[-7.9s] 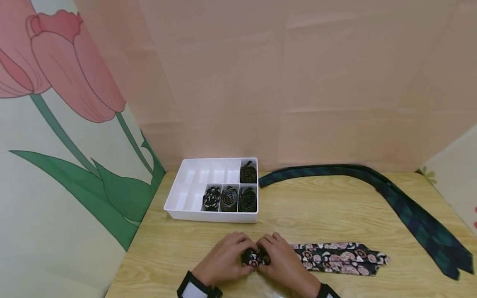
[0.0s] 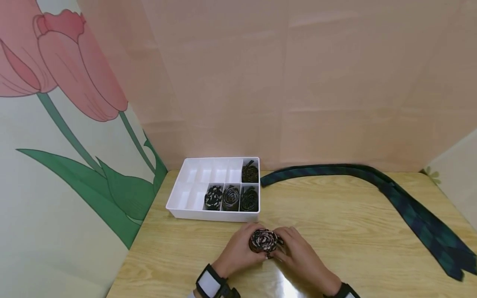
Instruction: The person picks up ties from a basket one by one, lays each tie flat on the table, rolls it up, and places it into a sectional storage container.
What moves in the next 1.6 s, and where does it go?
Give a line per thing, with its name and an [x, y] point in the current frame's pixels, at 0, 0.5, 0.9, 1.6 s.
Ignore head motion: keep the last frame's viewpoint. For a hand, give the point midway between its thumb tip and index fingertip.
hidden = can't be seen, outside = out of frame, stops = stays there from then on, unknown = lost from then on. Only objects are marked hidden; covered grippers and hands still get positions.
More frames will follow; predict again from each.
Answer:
black floral tie: [265, 241] [257, 230] [242, 190] hidden
left hand: [279, 242] [272, 228] [257, 189] unknown
right hand: [283, 243] [283, 224] [271, 201] unknown

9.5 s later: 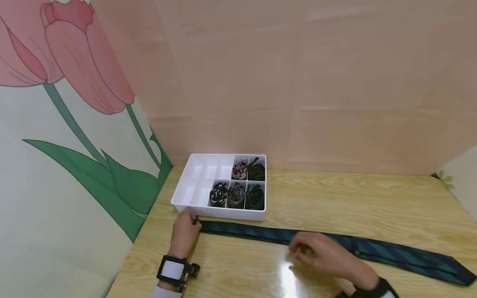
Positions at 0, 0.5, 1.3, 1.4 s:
left hand: [209, 222] [214, 222] [219, 222] [221, 222]
right hand: [305, 252] [241, 241] [241, 241] [238, 238]

